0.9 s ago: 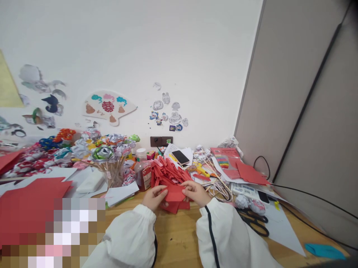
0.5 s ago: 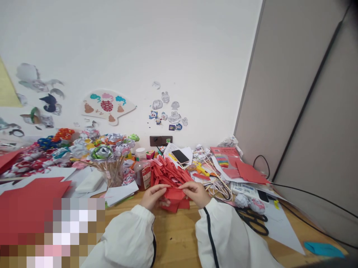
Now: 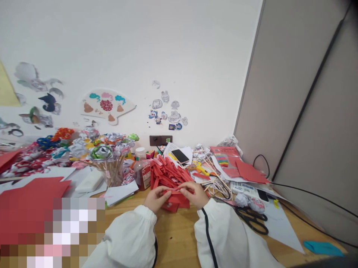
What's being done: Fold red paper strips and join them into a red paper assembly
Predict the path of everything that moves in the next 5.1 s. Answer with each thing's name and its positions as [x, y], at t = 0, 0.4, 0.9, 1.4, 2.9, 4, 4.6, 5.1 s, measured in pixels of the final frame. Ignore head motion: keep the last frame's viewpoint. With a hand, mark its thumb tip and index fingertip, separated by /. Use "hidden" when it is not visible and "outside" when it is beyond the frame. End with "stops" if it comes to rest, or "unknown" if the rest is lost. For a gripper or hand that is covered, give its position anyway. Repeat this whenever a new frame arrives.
left hand: [173, 193]/[173, 191] [174, 195]/[175, 191] [176, 196]/[172, 199] [175, 195]/[171, 198] [172, 193]/[170, 191] [173, 192]/[173, 191] [176, 196]/[174, 196] [172, 192]/[169, 192]
right hand: [182, 191]/[178, 188] [178, 195]/[177, 194] [181, 195]/[180, 197] [184, 192]/[184, 194] [181, 194]/[180, 195] [182, 192]/[179, 192] [177, 199]/[176, 200] [181, 194]/[180, 195]

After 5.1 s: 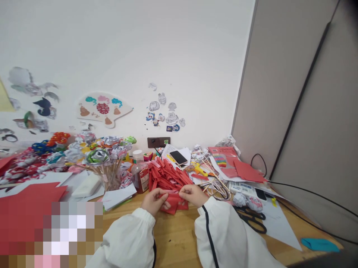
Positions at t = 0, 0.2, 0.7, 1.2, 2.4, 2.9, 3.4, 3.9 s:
left hand: [170, 194]/[168, 194] [171, 195]/[169, 193] [170, 196]/[167, 196] [173, 202]/[169, 201] [169, 204]/[168, 199] [168, 215]/[169, 205] [167, 215]/[170, 204] [168, 202]/[168, 206]
right hand: [179, 196]/[179, 197] [177, 197]/[175, 194] [178, 198]/[175, 197] [176, 202]/[178, 203] [191, 180]/[190, 184] [185, 190]/[183, 189] [183, 195]/[181, 196] [178, 203]/[175, 196]

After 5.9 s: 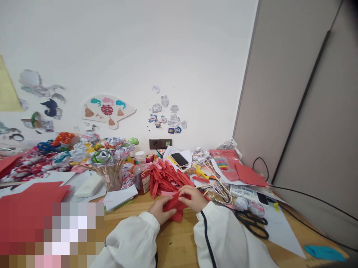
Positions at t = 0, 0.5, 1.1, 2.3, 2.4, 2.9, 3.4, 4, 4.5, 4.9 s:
red paper strip: [173, 203] [175, 202] [175, 202] [176, 198] [177, 197] [176, 196] [178, 196] [178, 196] [176, 200] [175, 204]
left hand: [176, 209]/[176, 198] [175, 203]/[175, 201] [175, 202]/[174, 204] [174, 201]/[170, 202] [174, 201]/[171, 202] [173, 199]/[169, 201] [174, 200]/[170, 201] [176, 204]/[171, 203] [177, 206]/[172, 207] [178, 204]/[175, 211]
right hand: [180, 199]/[179, 198] [179, 196]/[179, 190] [179, 195]/[180, 194] [178, 197]/[177, 197] [178, 196]/[178, 196] [181, 192]/[180, 193] [177, 201]/[175, 199] [175, 201]/[175, 202] [181, 194]/[181, 195] [179, 196]/[178, 199]

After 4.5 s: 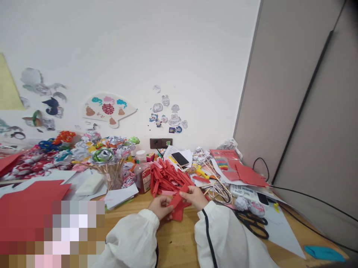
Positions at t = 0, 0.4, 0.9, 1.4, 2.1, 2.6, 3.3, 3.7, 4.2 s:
red paper strip: [177, 199] [175, 203] [174, 203] [174, 201] [173, 204] [175, 203] [174, 205] [174, 206] [173, 208]
left hand: [177, 205]/[172, 206] [178, 204]/[176, 211] [179, 203]/[176, 209] [179, 204]/[176, 210] [174, 196]/[177, 206] [178, 200]/[176, 202] stops
right hand: [181, 194]/[181, 194] [180, 196]/[179, 199] [177, 200]/[177, 202] [182, 192]/[181, 198] [180, 196]/[179, 199] [183, 189]/[177, 195] [179, 196]/[176, 199] [179, 195]/[177, 201] [177, 200]/[178, 202]

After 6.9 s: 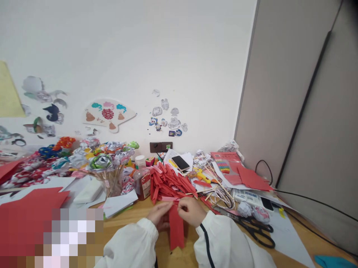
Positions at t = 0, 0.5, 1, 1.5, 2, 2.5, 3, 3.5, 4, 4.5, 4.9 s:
red paper strip: [176, 226] [175, 226] [177, 231] [179, 231] [178, 232] [179, 233] [180, 228] [176, 203] [173, 215] stops
left hand: [173, 203]/[174, 207] [174, 206]/[172, 210] [176, 209]/[175, 213] [178, 210]/[175, 214] [177, 211]/[175, 214] [176, 209]/[175, 214] [175, 208]/[173, 212] [172, 202]/[168, 203] [176, 208]/[177, 204] [174, 208]/[176, 208] [176, 208]/[177, 208]
right hand: [181, 209]/[182, 214] [179, 211]/[180, 216] [179, 209]/[181, 216] [179, 211]/[183, 217] [178, 213]/[181, 218] [176, 214]/[184, 217] [177, 210]/[181, 216] [182, 199]/[181, 199] [183, 197]/[178, 198] [178, 204]/[178, 205] [177, 209]/[179, 206]

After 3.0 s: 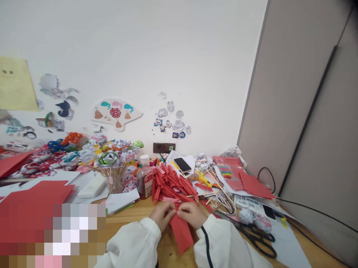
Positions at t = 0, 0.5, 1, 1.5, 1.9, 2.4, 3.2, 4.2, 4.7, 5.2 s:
red paper strip: [181, 230] [177, 205] [174, 216] [174, 217] [173, 217] [173, 218] [171, 217] [176, 229] [177, 228] [177, 226]
left hand: [176, 209]/[174, 214] [174, 203]/[169, 204] [177, 209]/[178, 206] [175, 209]/[177, 210] [177, 209]/[178, 210] [177, 209]/[178, 210] [176, 206]/[175, 208] [178, 205]/[177, 215] [176, 203]/[176, 212] [175, 203]/[178, 210]
right hand: [178, 212]/[181, 218] [184, 201]/[183, 201] [184, 199]/[179, 199] [179, 206]/[179, 206] [178, 210]/[179, 208] [180, 206]/[180, 207] [177, 209]/[180, 216] [181, 213]/[183, 219] [178, 212]/[183, 216] [178, 210]/[183, 214]

